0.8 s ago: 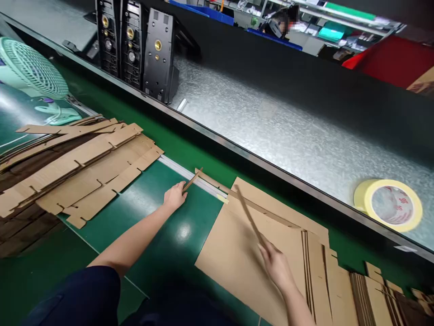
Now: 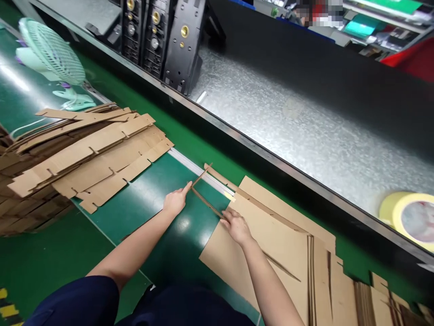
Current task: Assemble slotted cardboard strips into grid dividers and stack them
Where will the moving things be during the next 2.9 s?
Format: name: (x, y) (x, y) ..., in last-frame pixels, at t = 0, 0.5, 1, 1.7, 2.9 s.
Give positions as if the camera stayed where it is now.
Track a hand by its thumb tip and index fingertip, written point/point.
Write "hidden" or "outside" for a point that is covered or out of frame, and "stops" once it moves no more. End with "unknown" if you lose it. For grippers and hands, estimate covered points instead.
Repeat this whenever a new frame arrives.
slotted cardboard cross strip: (195, 182) (190, 191) (174, 202) (172, 201) (169, 205)
slotted cardboard strip: hidden (315, 293) (275, 274) (215, 247) (221, 254)
left hand: (182, 196)/(189, 182) (185, 201)/(185, 185) (161, 214)/(164, 207) (158, 214)/(159, 197) (136, 234)/(138, 226)
right hand: (225, 218)/(223, 212) (309, 299)/(329, 314) unknown

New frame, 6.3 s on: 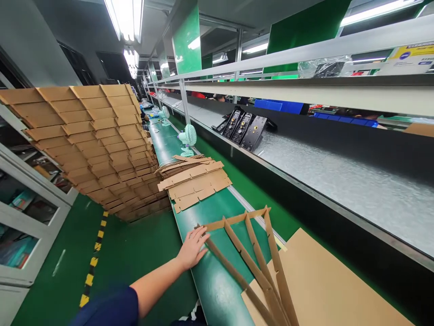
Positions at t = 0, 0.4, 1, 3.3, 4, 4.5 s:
slotted cardboard cross strip: (234, 220) (223, 216) (210, 212) stops
slotted cardboard strip: hidden hidden (278, 255) (272, 235) stops
slotted cardboard strip: hidden hidden (238, 295) hidden (214, 273) (208, 281)
slotted cardboard cross strip: (191, 173) (191, 173) (191, 173) (188, 175) (233, 295) outside
left hand: (205, 249)/(210, 236) (186, 224)/(174, 209) (210, 233)/(207, 223) (178, 183)/(176, 176) (221, 257)/(224, 257) outside

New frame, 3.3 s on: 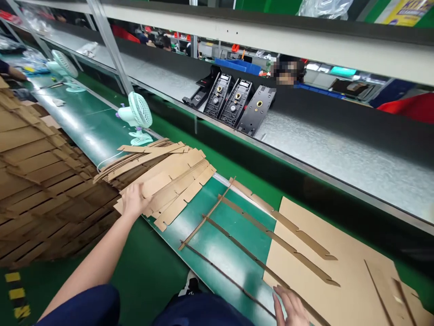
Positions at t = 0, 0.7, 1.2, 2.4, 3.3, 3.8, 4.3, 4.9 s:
slotted cardboard strip: (281, 219) (281, 219) (281, 219) (281, 219) (281, 219) (281, 219) (281, 219) (267, 209)
slotted cardboard strip: (277, 238) (277, 238) (277, 238) (277, 238) (277, 238) (277, 238) (259, 228) (249, 223)
slotted cardboard strip: (261, 264) (261, 264) (261, 264) (261, 264) (248, 252) (254, 256) (248, 248) (248, 248)
slotted cardboard strip: hidden outside (237, 292) (235, 287) (225, 281) stops
slotted cardboard cross strip: (163, 177) outside outside (361, 309) (352, 313) (357, 312) (348, 310) (345, 304)
left hand: (152, 194)/(143, 184) (273, 290)/(295, 304) outside outside (317, 314)/(320, 316) (333, 299)/(333, 293) (314, 268)/(316, 271) (319, 243)/(324, 245)

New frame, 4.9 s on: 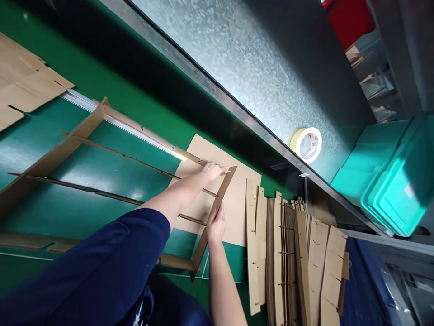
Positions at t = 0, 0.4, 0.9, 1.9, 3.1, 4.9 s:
slotted cardboard strip: (166, 145) (167, 143) (167, 143) (162, 142) (155, 144) (155, 144)
left hand: (217, 173)/(222, 173) (212, 196)/(216, 194) (208, 194)/(216, 196) (214, 166)/(216, 167) (204, 191)/(208, 194) (204, 192)/(208, 194)
right hand: (216, 210)/(221, 203) (216, 209)/(221, 202) (224, 189)/(232, 184) (221, 184)/(224, 179) (222, 182)/(225, 177) (221, 179)/(222, 175)

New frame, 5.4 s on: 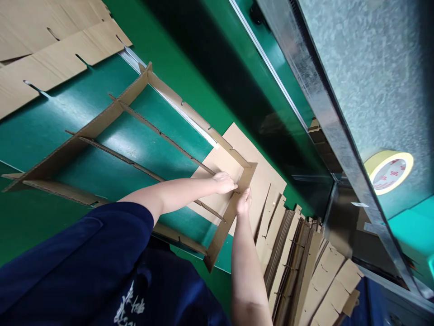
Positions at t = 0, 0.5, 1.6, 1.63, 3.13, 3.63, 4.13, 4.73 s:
slotted cardboard strip: (98, 202) (98, 202) (123, 220) (123, 220) (101, 217) stops
slotted cardboard cross strip: (230, 215) (232, 216) (235, 233) (236, 235) hidden hidden hidden (191, 276)
slotted cardboard cross strip: hidden hidden (57, 89) (57, 89) (4, 53) outside (178, 198) (233, 192)
left hand: (229, 186)/(231, 190) (235, 195)/(239, 193) (199, 249)/(198, 247) (200, 249)/(199, 247) (4, 106)/outside outside (132, 187)/(149, 165) (159, 222)/(172, 197)
right hand: (249, 188)/(245, 183) (249, 202)/(251, 195) (215, 250)/(215, 240) (218, 249)/(220, 238) unknown

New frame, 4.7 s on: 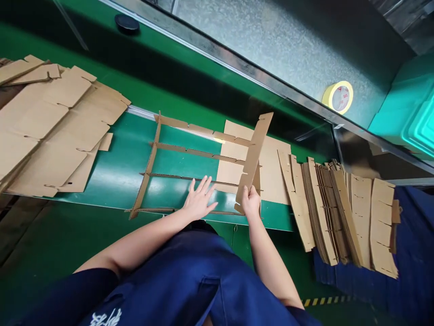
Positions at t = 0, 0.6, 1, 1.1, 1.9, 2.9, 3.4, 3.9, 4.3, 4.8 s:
slotted cardboard cross strip: (253, 160) (246, 171) (243, 168) (243, 169) (239, 174) (238, 179) stops
right hand: (246, 186)/(244, 190) (243, 194)/(244, 201) (240, 195)/(238, 200) (239, 195)/(237, 199) (241, 181)/(245, 176) unknown

